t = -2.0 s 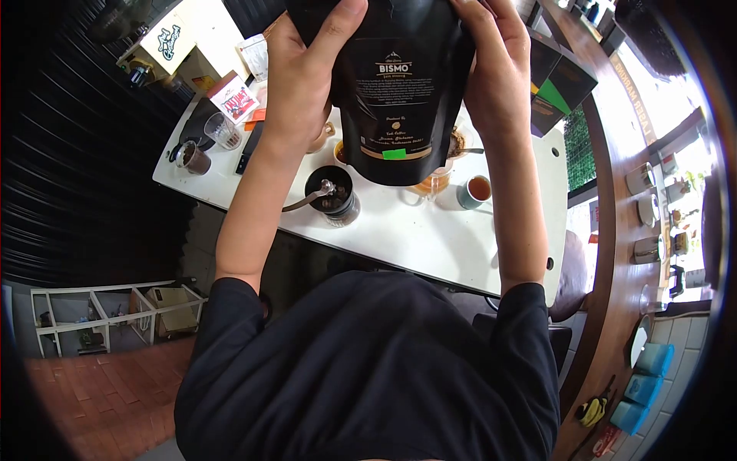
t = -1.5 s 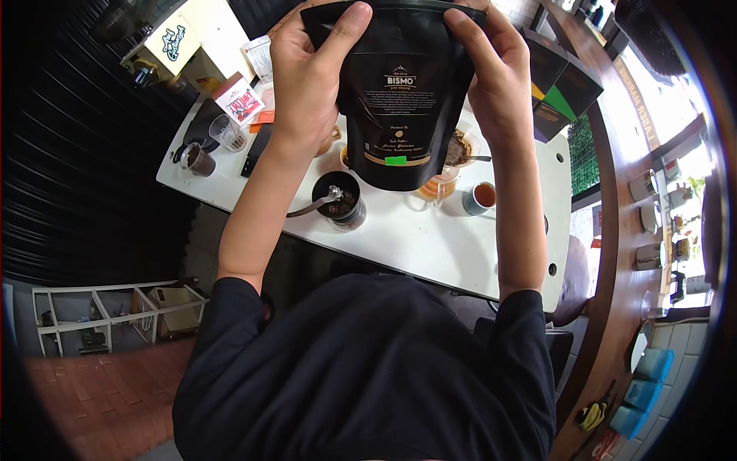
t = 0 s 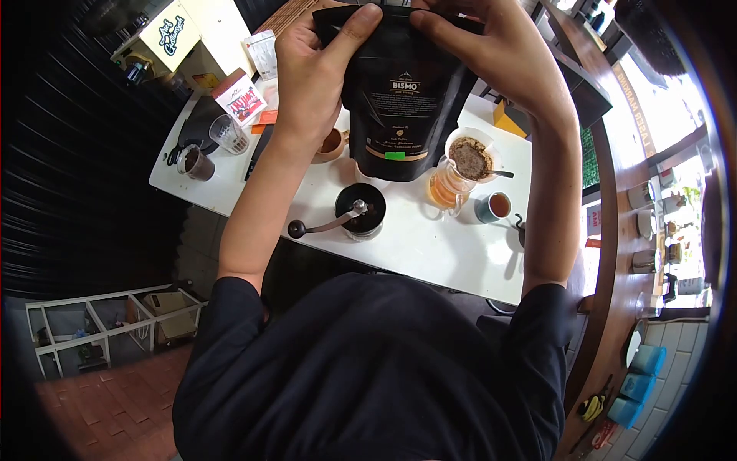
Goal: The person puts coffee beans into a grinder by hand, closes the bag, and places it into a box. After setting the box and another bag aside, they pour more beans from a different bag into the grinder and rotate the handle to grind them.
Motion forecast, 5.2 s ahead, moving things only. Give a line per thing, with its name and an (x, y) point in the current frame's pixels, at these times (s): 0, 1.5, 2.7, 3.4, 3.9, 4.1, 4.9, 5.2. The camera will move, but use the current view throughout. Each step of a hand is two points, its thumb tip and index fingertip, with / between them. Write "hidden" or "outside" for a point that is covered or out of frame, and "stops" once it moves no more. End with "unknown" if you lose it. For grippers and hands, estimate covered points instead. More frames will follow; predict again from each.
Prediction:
black Bismo coffee bag: (398, 92) (282, 68) (322, 94) stops
black hand-crank coffee grinder: (360, 212) (360, 212) (360, 212) (360, 212) (367, 209) (372, 211) (363, 266) (347, 271)
left hand: (367, 17)/(368, 13) (239, 46)/(240, 41) (324, 236)/(318, 204) (376, 249)/(349, 205) (378, 237)/(365, 201) (377, 237)/(367, 200) (336, 304)/(370, 252) (328, 313)/(359, 267)
right hand: (416, 14)/(427, 7) (280, 38)/(279, 34) unknown

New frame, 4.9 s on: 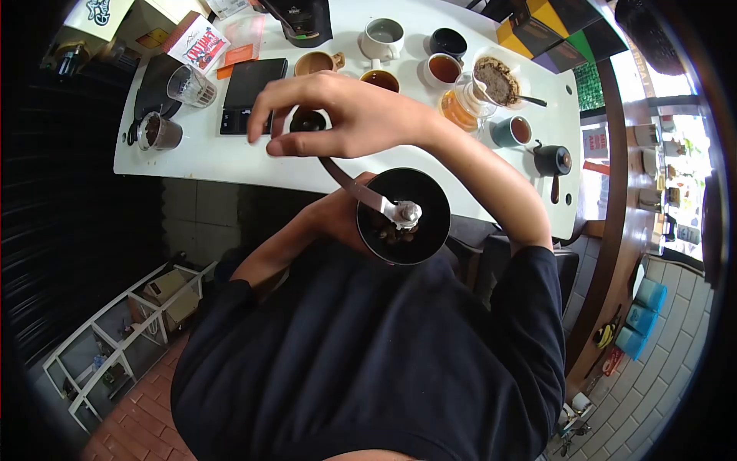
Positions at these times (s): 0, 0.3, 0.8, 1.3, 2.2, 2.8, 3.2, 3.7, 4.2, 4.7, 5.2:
black hand-crank coffee grinder: (401, 217) (377, 223) (356, 205) (356, 200) (426, 208) (387, 229) (372, 202) (383, 198) (377, 193) (395, 230) (368, 207)
left hand: (374, 267)/(406, 199) (363, 278)/(388, 215) (359, 265)/(366, 189) (371, 254)/(378, 196) (381, 260)/(403, 220) (343, 269)/(399, 214) (349, 230)/(387, 182) (354, 232)/(385, 173) (355, 238)/(391, 182) (352, 281)/(386, 203) (338, 241)/(375, 183)
right hand: (277, 152)/(259, 133) (324, 111)/(320, 110) (450, 239)/(444, 224) (421, 268)/(418, 269) (309, 302)/(299, 281) (370, 120)/(362, 117) (451, 160)/(442, 152) (433, 277)/(443, 280) (351, 316)/(368, 313) (283, 145)/(282, 133) (441, 147)/(433, 144)

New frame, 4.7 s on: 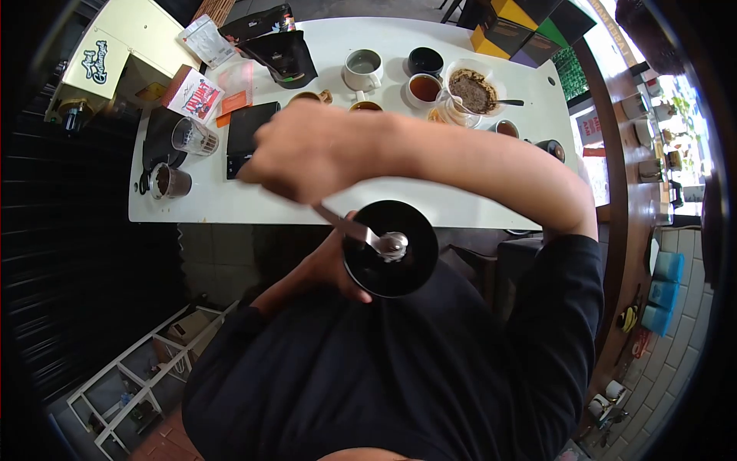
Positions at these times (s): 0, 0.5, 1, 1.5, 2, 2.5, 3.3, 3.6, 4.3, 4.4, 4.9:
black hand-crank coffee grinder: (389, 250) (365, 233) (400, 219) (347, 235) (365, 218) (393, 249) (413, 206) (401, 236) (385, 199) (416, 198) (353, 222)
left hand: (358, 301)/(383, 226) (339, 266)/(370, 209) (407, 259)/(401, 224) (335, 279)/(373, 217) (367, 246)/(374, 199) (386, 286)/(394, 229) (411, 235)/(395, 204) (403, 285)/(397, 212) (382, 240)/(392, 186) (405, 266)/(405, 204) (342, 252)/(362, 195)
right hand: (279, 188)/(277, 178) (424, 167)/(416, 165) (349, 303)/(360, 299) (375, 156)/(370, 151) (418, 269)/(423, 271) (278, 246)/(281, 221) (353, 291)/(364, 282) (287, 224)/(282, 208) (384, 283)/(396, 280) (327, 284)/(327, 272) (443, 213)/(433, 208)

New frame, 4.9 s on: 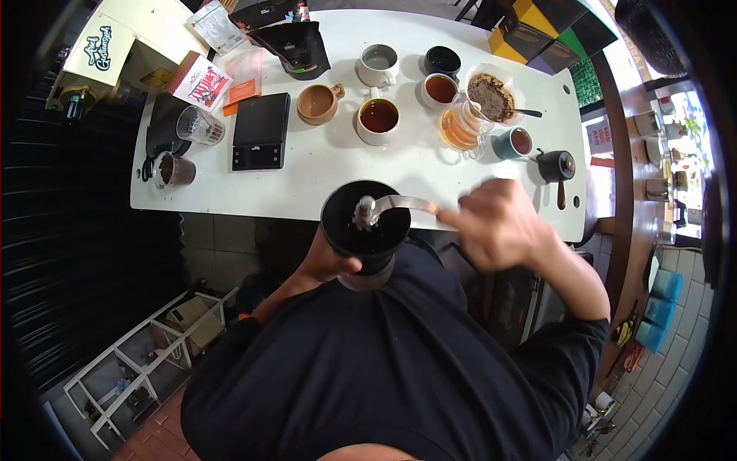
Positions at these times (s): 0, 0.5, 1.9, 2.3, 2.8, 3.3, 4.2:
black hand-crank coffee grinder: (365, 229) (404, 250) (365, 256) (364, 241) (410, 278) (380, 255) (422, 300)
left hand: (353, 260)/(373, 199) (388, 306)/(403, 229) (352, 301)/(380, 230) (367, 273)/(366, 213) (396, 297)/(399, 237) (362, 293)/(384, 225) (399, 294)/(406, 251)
right hand: (457, 227)/(448, 221) (305, 192)/(293, 178) (386, 159)/(374, 153) (445, 279)/(442, 274) (294, 301)/(290, 282) (402, 167)/(392, 162) (317, 320)/(315, 298)

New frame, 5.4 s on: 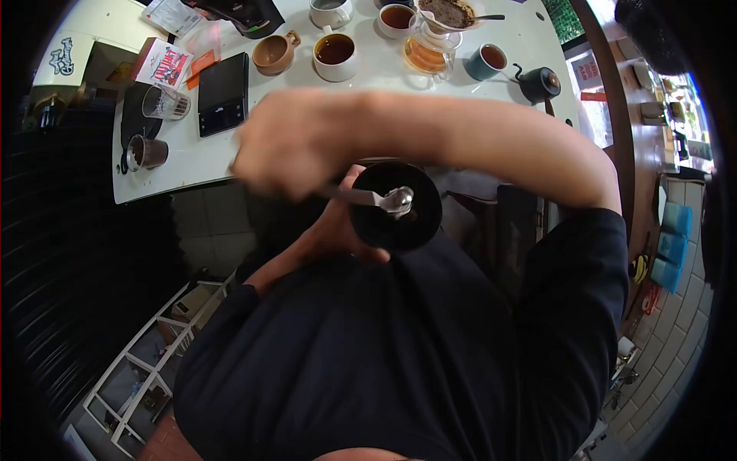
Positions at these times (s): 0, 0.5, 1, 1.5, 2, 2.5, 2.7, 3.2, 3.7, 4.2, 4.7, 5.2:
black hand-crank coffee grinder: (394, 209) (349, 209) (383, 193) (339, 215) (388, 239) (364, 192) (380, 185) (376, 153) (372, 170) (340, 154) (327, 141) (333, 145)
left hand: (371, 259)/(381, 186) (327, 234)/(355, 171) (392, 227)/(378, 204) (317, 244)/(346, 179) (399, 220)/(393, 182) (339, 227)/(374, 162) (369, 223)/(383, 167) (387, 192)/(381, 144) (375, 246)/(382, 174) (326, 187)/(344, 130) (309, 165)/(338, 121) (353, 171)/(336, 108)
right hand: (283, 181)/(277, 163) (435, 188)/(428, 177) (319, 288)/(314, 271) (422, 177)/(407, 166) (298, 264)/(296, 237) (347, 95)/(341, 95) (424, 112)/(420, 113) (395, 242)/(405, 225) (248, 132)/(243, 126) (426, 113)/(418, 107) (402, 182)/(399, 174) (321, 276)/(327, 264)

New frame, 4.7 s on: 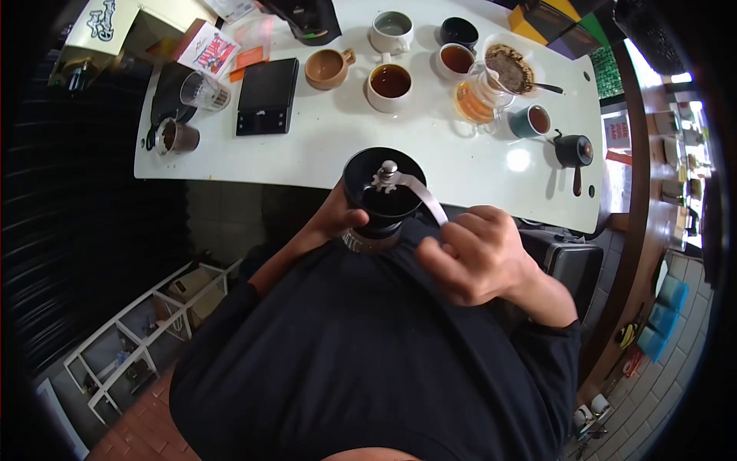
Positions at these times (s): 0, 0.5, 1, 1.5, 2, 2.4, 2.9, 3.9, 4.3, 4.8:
black hand-crank coffee grinder: (381, 196) (389, 207) (423, 218) (385, 236) (457, 230) (388, 240) (443, 302) (428, 292) (399, 249) (418, 283)
left hand: (361, 218)/(387, 165) (398, 226)/(390, 155) (431, 272)/(423, 184) (383, 290)/(398, 206) (420, 292)/(425, 216) (386, 280)/(389, 196) (426, 310)/(434, 232) (414, 330)/(434, 248) (405, 285)/(399, 218) (409, 327)/(425, 241)
right hand: (444, 256)/(446, 252) (363, 331)/(374, 327) (326, 320)/(327, 300) (418, 146)/(416, 143) (336, 300)/(336, 278) (471, 228)/(457, 213) (332, 280)/(331, 263) (394, 183)/(382, 174) (460, 293)/(453, 295) (379, 187)/(362, 170)

